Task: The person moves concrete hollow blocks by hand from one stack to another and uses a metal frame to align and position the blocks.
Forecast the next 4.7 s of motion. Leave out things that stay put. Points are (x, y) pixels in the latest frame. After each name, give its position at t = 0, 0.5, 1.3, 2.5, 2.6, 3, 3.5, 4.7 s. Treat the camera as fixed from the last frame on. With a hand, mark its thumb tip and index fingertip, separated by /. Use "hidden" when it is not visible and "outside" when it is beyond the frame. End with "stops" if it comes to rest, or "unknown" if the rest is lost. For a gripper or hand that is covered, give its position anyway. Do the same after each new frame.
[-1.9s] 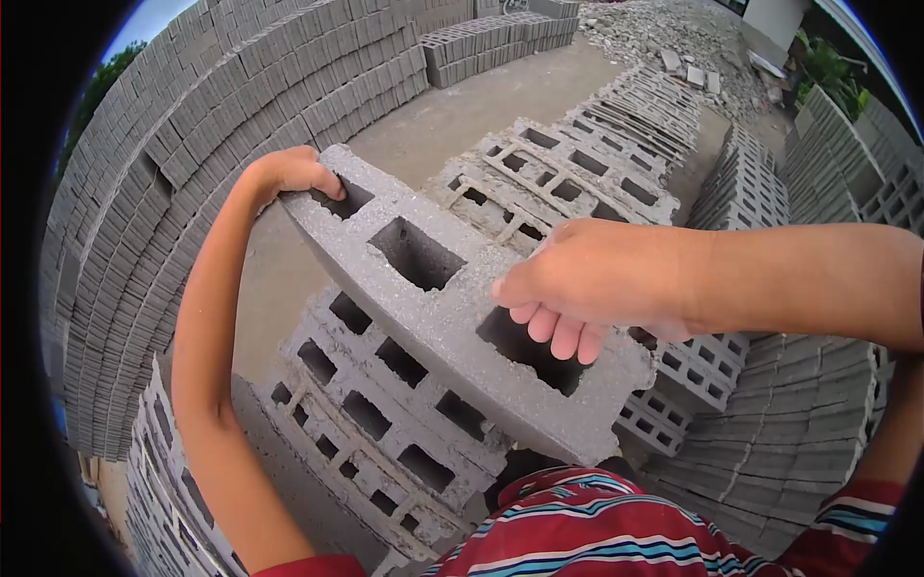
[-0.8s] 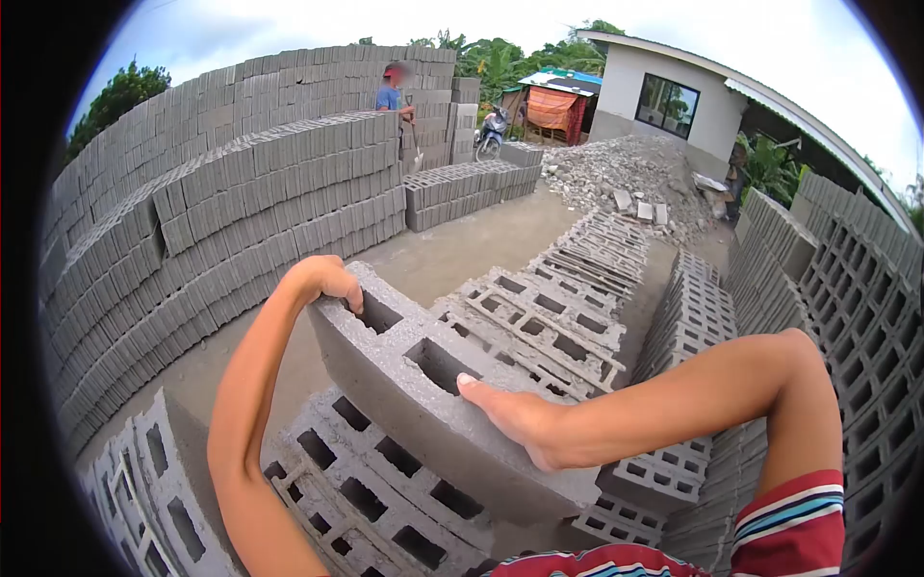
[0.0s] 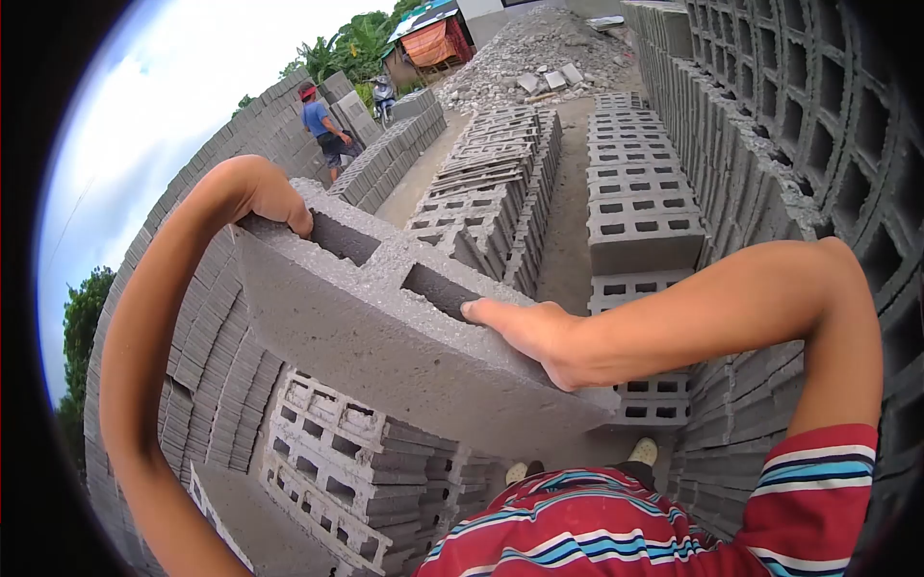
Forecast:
gray concrete hollow block: (419, 325) (586, 283) (604, 406) (636, 390) (637, 391) (637, 397) (641, 392) (644, 368)
left hand: (297, 235)/(276, 228) (526, 217)/(513, 217) (557, 381)/(541, 382) (589, 364)/(589, 369) (568, 365)/(575, 374) (577, 376)/(588, 375) (576, 369)/(587, 380) (476, 485)/(495, 482)
right hand: (468, 312)/(493, 335) (630, 269)/(643, 288) (621, 387)/(633, 398) (653, 365)/(665, 373) (652, 364)/(665, 373) (652, 364)/(667, 372) (651, 363)/(671, 366) (471, 392)/(477, 390)

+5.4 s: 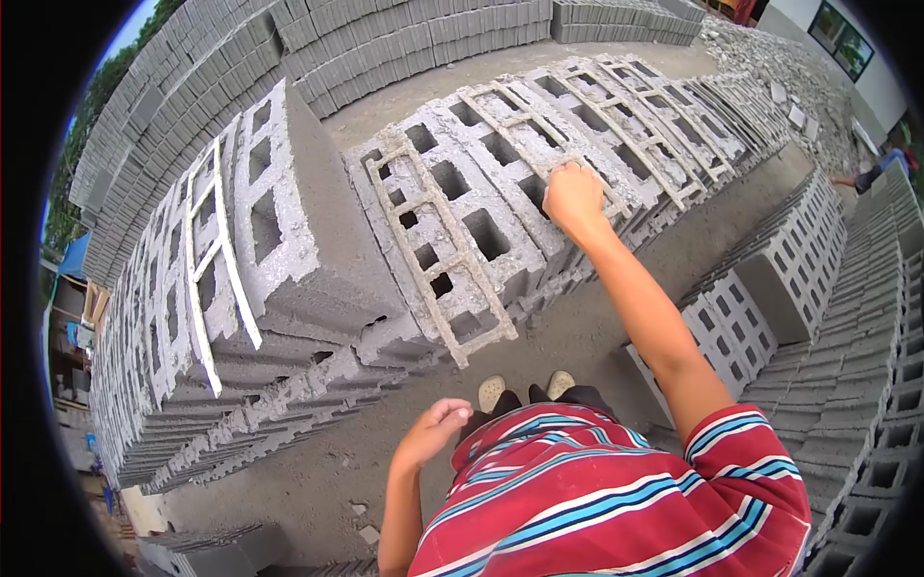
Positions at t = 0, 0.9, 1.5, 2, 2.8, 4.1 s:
cement-crusted metal frames: (433, 252) (421, 246) (492, 230) (628, 142) (597, 160) (641, 144)
cement-crusted metal frame: (534, 144) (431, 239) hidden hidden hidden hidden
left hand: (464, 411)/(470, 407) (393, 403)/(402, 404) (488, 280)/(507, 288) (673, 162)/(663, 173) (579, 89)/(571, 76) (630, 72)/(613, 61)
right hand: (550, 191)/(563, 179) (465, 302)/(502, 295) (566, 261)/(584, 269) (695, 156)/(703, 161) (688, 185)/(676, 186) (721, 164)/(714, 165)

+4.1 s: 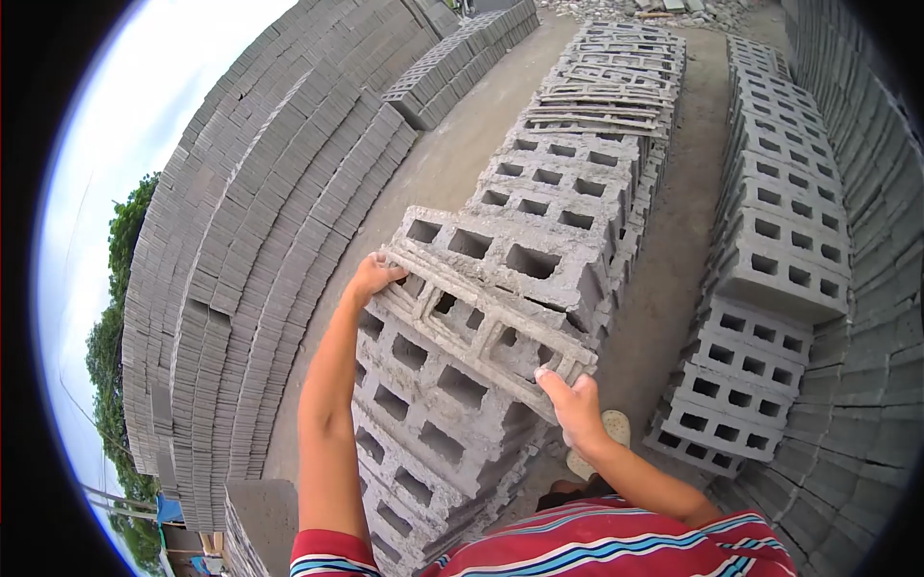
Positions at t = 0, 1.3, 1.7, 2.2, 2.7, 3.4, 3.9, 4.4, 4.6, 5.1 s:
cement-crusted metal frames: (484, 325) (616, 95) (602, 87) (599, 112) stops
left hand: (401, 273)/(385, 262) (552, 86)/(541, 84) (542, 57)/(533, 45) (546, 484)/(532, 476) outside unknown
right hand: (538, 375)/(535, 371) (677, 88)/(682, 89) (655, 90)/(664, 83) (661, 247)/(668, 249) (616, 414)/(619, 395) (547, 521)/(553, 507) (521, 547)/(530, 538) unknown

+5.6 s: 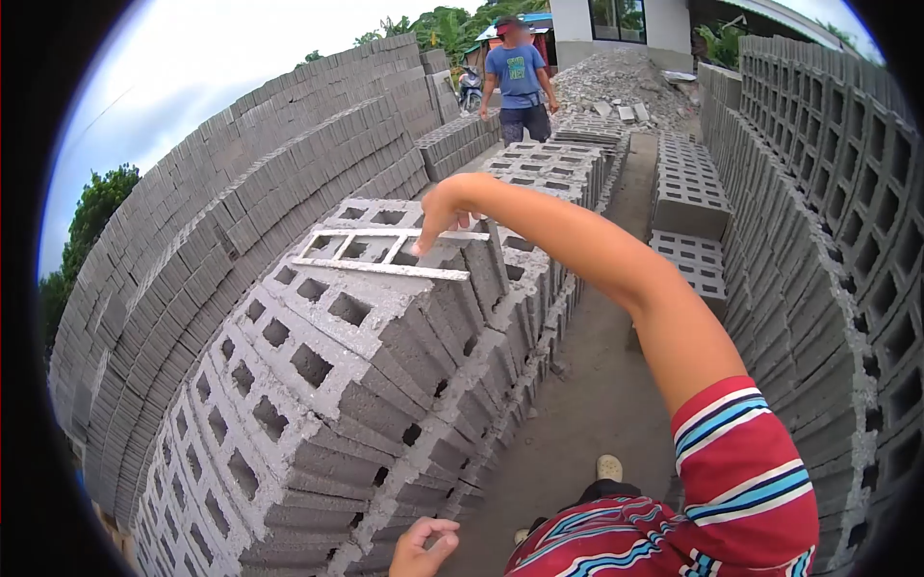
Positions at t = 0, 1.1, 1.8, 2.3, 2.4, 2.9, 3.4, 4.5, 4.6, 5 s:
white ladder-shaped metal frame: (390, 251) (550, 182) (626, 264) (624, 260) (626, 252) (662, 168) (618, 189) (670, 248) (670, 241) (657, 188)
left hand: (455, 536)/(454, 525) (790, 350)/(794, 344) (805, 269)/(803, 268) (810, 317)/(814, 304) (800, 336)/(807, 323) (699, 345)/(692, 341) (640, 348)/(633, 353) (643, 239)/(635, 247) (650, 231)/(642, 241) (658, 205)/(648, 212)
right hand: (437, 260)/(446, 232) (659, 245)/(618, 210) (703, 307)/(675, 272) (701, 309)/(672, 276) (704, 306)/(676, 273) (733, 265)/(675, 247) (698, 290)/(651, 256) (689, 299)/(687, 281) (687, 289)/(687, 274) (690, 221)/(684, 209)

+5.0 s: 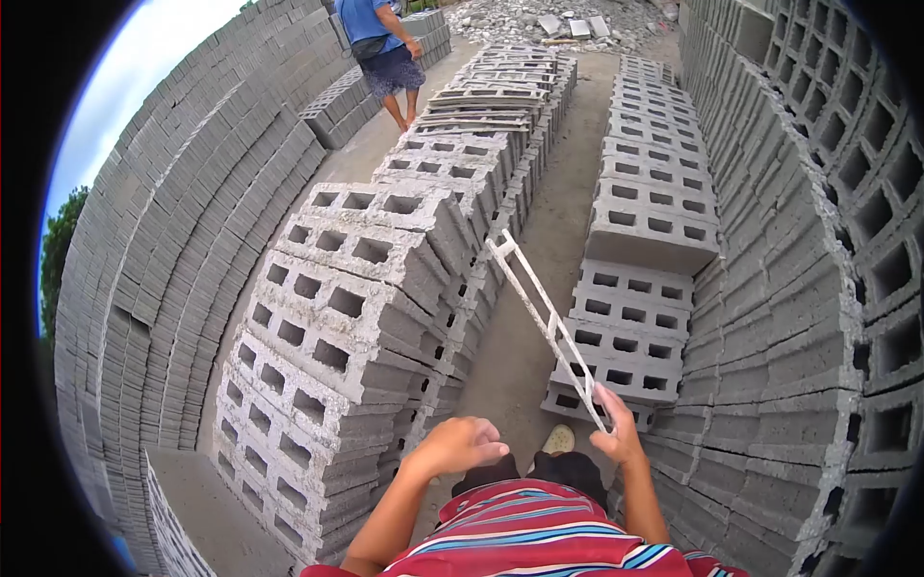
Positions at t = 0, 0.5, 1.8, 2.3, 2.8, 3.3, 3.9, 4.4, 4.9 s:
white ladder-shaped metal frame: (549, 325) (580, 292) (503, 221) (509, 195) (513, 184) (484, 220) (603, 255) (529, 272) (482, 294)
rough concrete hollow block: (387, 209) (387, 209) (426, 209) (434, 209) (439, 203) (441, 202) (439, 194) (466, 203) (466, 203)
rough concrete hollow block: (354, 248) (354, 248) (354, 248) (354, 248) (354, 248) (354, 248) (354, 248) (383, 268) (387, 268)
left hand: (505, 451)/(491, 441) (435, 225)/(407, 218) (448, 190)/(432, 198) (443, 192)/(429, 198) (439, 188)/(422, 190) (438, 185)/(423, 191) (458, 175)/(426, 178) (419, 262)/(385, 263) (418, 264)/(402, 261)
right hand: (595, 435)/(599, 385) (611, 359)/(609, 369) (518, 276)/(526, 252) (522, 244)/(529, 225) (516, 237)/(527, 219) (498, 269)/(505, 252) (603, 299)/(608, 293) (556, 339)/(553, 359) (502, 350)/(501, 367)

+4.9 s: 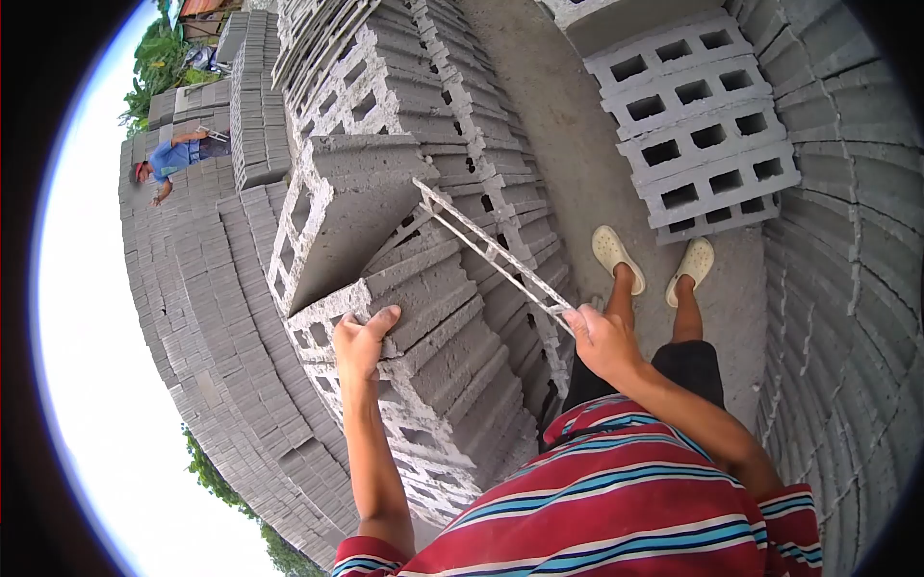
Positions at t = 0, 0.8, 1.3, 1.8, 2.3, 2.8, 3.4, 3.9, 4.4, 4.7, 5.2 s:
white ladder-shaped metal frame: (495, 255) (509, 262) (498, 238) (545, 217) (541, 325) (525, 323) (507, 317) (501, 282) (426, 372) (372, 440) (353, 457)
rough concrete hollow block: (387, 296) (384, 298) (373, 279) (368, 263) (354, 270) stops
left hand: (393, 310)/(379, 311) (375, 320)/(365, 314) (344, 282)/(347, 283) (344, 296)/(310, 311) (430, 365)/(412, 385) (430, 380)/(416, 395) (417, 373)/(396, 383) (418, 366)/(406, 387) (462, 427)/(433, 441) (458, 430)/(436, 444) (458, 438)/(436, 445)
right hand: (572, 314)/(586, 324) (574, 320)/(584, 333) (578, 312)/(589, 322) (641, 305)/(648, 319) (628, 374)/(639, 380) (597, 377)/(608, 385) (601, 383)/(618, 387) (596, 337)/(620, 344) (558, 439)/(583, 429) (476, 456)/(508, 438) (428, 469)/(461, 447)

